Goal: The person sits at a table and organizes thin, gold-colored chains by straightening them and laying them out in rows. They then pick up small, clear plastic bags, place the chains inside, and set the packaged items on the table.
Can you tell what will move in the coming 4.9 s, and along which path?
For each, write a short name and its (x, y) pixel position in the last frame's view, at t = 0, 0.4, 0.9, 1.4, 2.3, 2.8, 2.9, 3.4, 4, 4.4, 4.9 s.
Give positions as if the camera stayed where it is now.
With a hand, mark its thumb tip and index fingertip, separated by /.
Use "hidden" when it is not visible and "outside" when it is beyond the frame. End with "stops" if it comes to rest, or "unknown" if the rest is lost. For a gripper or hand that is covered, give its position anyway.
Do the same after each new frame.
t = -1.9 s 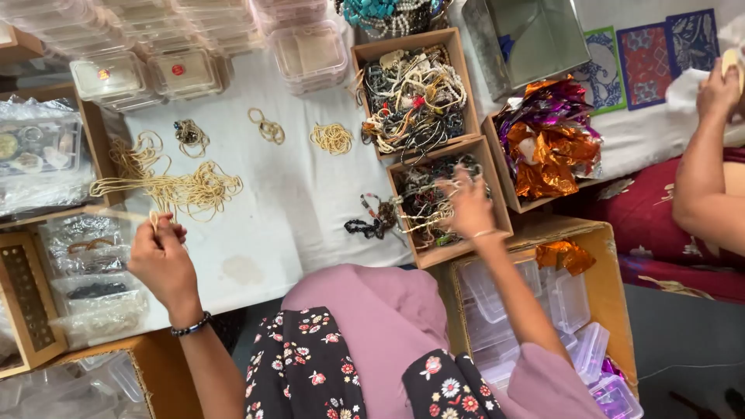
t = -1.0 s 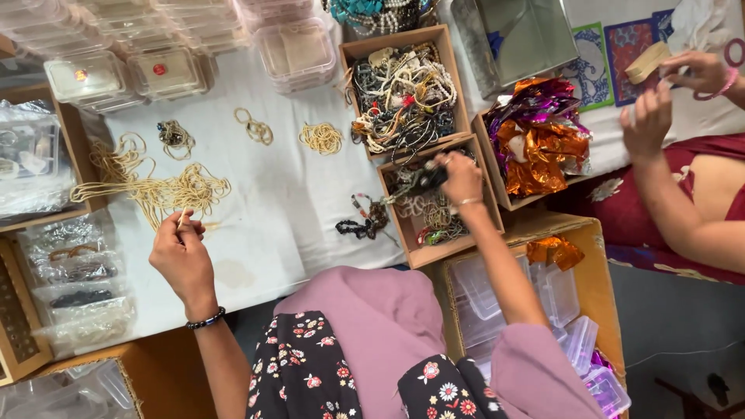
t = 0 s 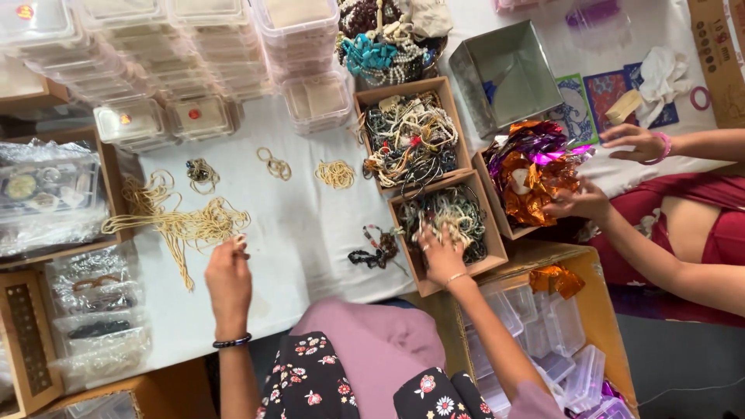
thin gold chain: (239, 243) (299, 259) (294, 278) (269, 281) (225, 276) (275, 263) (290, 277) (287, 269) (257, 271) (235, 231) (212, 185)
gold chain with dark pendant: (201, 175) (201, 175) (201, 175) (201, 175) (250, 197) (303, 250) (301, 256) (300, 274) (322, 252) (331, 260) (331, 260)
bunch of gold chains: (335, 173) (335, 173) (335, 173) (335, 173) (335, 173) (335, 173) (335, 173) (335, 173) (335, 173) (335, 173) (328, 197)
tangle of dark and white necklaces: (446, 221) (442, 241) stops
left hand: (235, 248)/(236, 238) (288, 271)/(295, 260) (252, 274)/(268, 273) (249, 264)/(265, 257) (170, 263)/(192, 259) (236, 260)/(249, 248) (249, 276)/(264, 264) (244, 303)/(254, 273) (222, 286)/(229, 268) (196, 236)/(202, 222) (212, 208)/(187, 189)
right hand: (434, 260)/(419, 230) (315, 278)/(309, 239) (275, 288)/(268, 280) (251, 267)/(242, 261) (233, 194)/(230, 189) (289, 255)/(281, 243) (287, 273)/(280, 256) (274, 308)/(266, 284) (327, 281)/(324, 265) (335, 251)/(332, 231) (331, 199)/(327, 188)

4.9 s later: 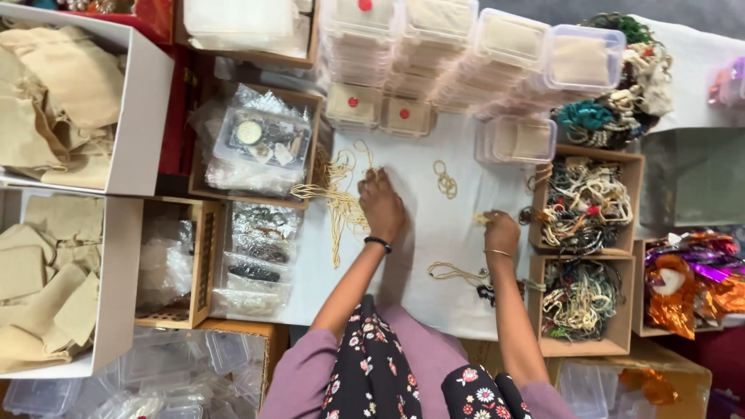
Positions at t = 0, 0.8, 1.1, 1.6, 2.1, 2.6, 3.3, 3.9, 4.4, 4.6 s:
small looped gold chain: (445, 179) (430, 163) (450, 212) hidden hidden hidden hidden hidden hidden hidden
bunch of gold chains: (482, 218) (395, 159) (410, 154) (434, 203) (413, 274) (412, 253) (437, 261) (429, 250) (446, 250) (482, 241)
left hand: (391, 193)/(378, 168) (334, 161)/(328, 140) (408, 167)/(409, 152) (416, 174)/(444, 185) (417, 256)/(454, 254) (367, 244)/(374, 242) (431, 268)/(439, 275) (402, 243)/(407, 247) (410, 260)/(411, 253) (404, 251)/(410, 226)
right hand: (485, 221)/(485, 210) (430, 165)/(428, 155) (463, 223)/(465, 214) (536, 258)/(566, 241) (466, 270)/(447, 239) (501, 258)/(511, 235) (450, 271)/(446, 248) (465, 250)/(468, 242) (500, 250)/(500, 243) (568, 235)/(565, 228)

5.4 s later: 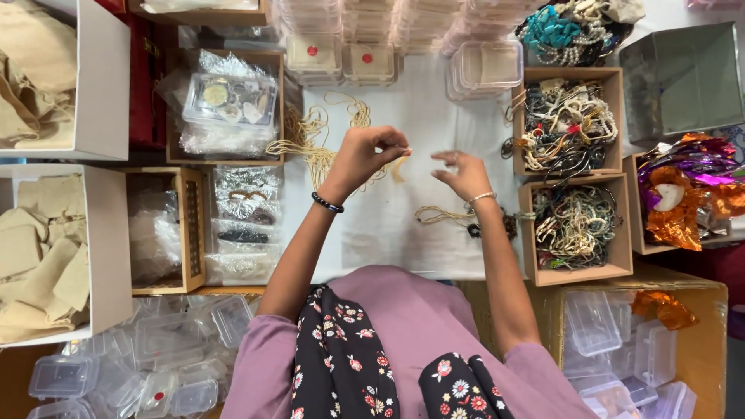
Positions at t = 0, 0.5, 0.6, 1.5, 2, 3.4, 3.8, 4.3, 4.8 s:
thin gold chain: (355, 111) (355, 111) (355, 111) (352, 98) (384, 72) (301, 22) (288, 30) (322, 90) (337, 102)
gold chain with dark pendant: (442, 215) (442, 215) (442, 215) (442, 215) (442, 215) (442, 215) (442, 215) (477, 222) (487, 221)
bunch of gold chains: (398, 165) (390, 141) (389, 146) (425, 95) stops
tangled pile of gold chains: (314, 152) (314, 152) (314, 152) (314, 152) (314, 152) (311, 150) (331, 203) (369, 239) (369, 239)
dark beaded necklace: (477, 228) (477, 228) (477, 228) (477, 228) (477, 228) (477, 228) (477, 228) (510, 216) (507, 228)
left hand: (408, 151)/(404, 145) (392, 134)/(387, 127) (384, 128)/(383, 123) (355, 102)/(351, 104) (385, 77)/(382, 79) (300, 24)/(303, 28) (285, 33)/(289, 37) (304, 86)/(305, 87) (329, 108)/(328, 109)
right hand: (434, 174)/(433, 155) (394, 144)/(390, 122) (402, 136)/(395, 119) (434, 84)/(431, 78) (416, 65)/(411, 50) (295, 144)/(295, 106) (330, 213)/(322, 203) (477, 224)/(479, 217) (431, 101)/(438, 99)

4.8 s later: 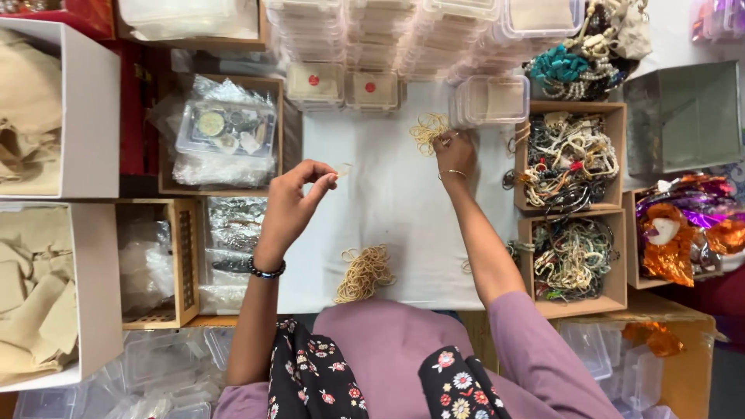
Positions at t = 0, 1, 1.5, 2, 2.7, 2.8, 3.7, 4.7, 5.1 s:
thin gold chain: (342, 172) (349, 250) (362, 272) (379, 276) (417, 201) (409, 209) (402, 210) (406, 187) (401, 192)
bunch of gold chains: (430, 133) (444, 174) (436, 145) (441, 209) (473, 255) (470, 226) (434, 188) (426, 198) (426, 198)
left hand: (333, 176)/(333, 174) (354, 241)/(354, 242) (360, 278)/(360, 274) (382, 281)/(380, 277) (428, 210)/(427, 204) (428, 201)/(428, 195) (407, 210)/(405, 204) (405, 238)/(407, 237) (384, 253)/(377, 238)
right hand: (435, 141)/(442, 139) (471, 155)/(468, 148) (447, 179)/(446, 178) (446, 260)/(446, 258) (493, 230)/(488, 225) (490, 209)/(486, 202) (433, 238)/(431, 236) (447, 271)/(446, 258) (444, 266)/(442, 253)

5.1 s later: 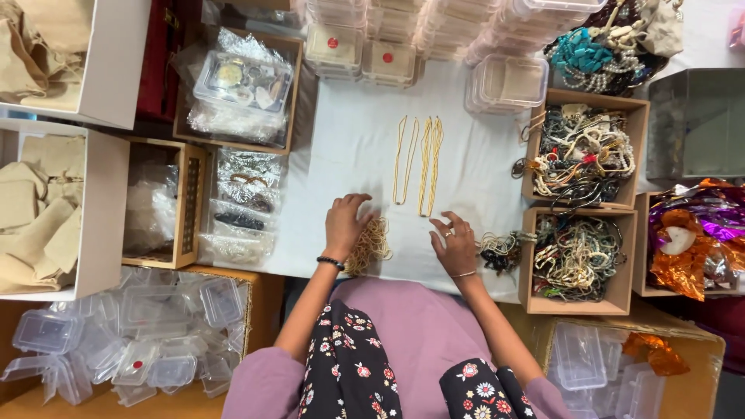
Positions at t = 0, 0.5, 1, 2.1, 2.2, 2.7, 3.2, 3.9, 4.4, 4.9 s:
tangled pile of gold chains: (369, 244) (369, 244) (365, 236) (281, 222) stops
folded gold chain strands: hidden hidden hidden (358, 215) (367, 209) (373, 252) (351, 263) (421, 176) (447, 129) (444, 159)
left hand: (374, 214)/(369, 198) (350, 208)/(348, 207) (353, 243)/(360, 225) (383, 221)/(379, 186) (391, 220)/(398, 200) (375, 248)/(378, 244) (380, 260)/(377, 265) (287, 211)/(283, 210) (289, 208)/(279, 204) (289, 210)/(284, 207)
right hand: (432, 234)/(432, 221) (382, 224)/(380, 218) (382, 229)/(379, 221) (387, 203)/(379, 186) (403, 202)/(394, 185) (433, 246)/(433, 235) (383, 267)/(383, 261) (461, 182)/(458, 178) (492, 125)/(488, 126) (443, 212)/(446, 214)

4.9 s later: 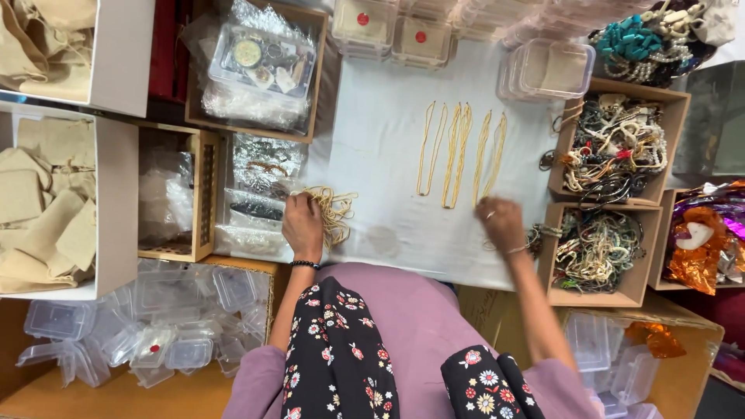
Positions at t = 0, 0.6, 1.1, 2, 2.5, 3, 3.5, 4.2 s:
long gold chain strands: hidden (357, 211) (374, 230) (384, 214) (369, 185) (369, 183) (400, 129) (400, 69)
left hand: (314, 201)/(308, 197) (356, 207)/(361, 205) (366, 217)/(366, 220) (369, 222)/(374, 223) (297, 195)/(312, 179) (308, 190)/(314, 181) (328, 213)/(311, 218) (354, 184)/(352, 204)
right hand: (474, 206)/(477, 208) (406, 233)/(408, 213) (397, 221)/(392, 205) (409, 220)/(406, 206) (446, 189)/(431, 192) (430, 186)/(427, 185) (414, 122)/(411, 119) (427, 56)/(424, 54)

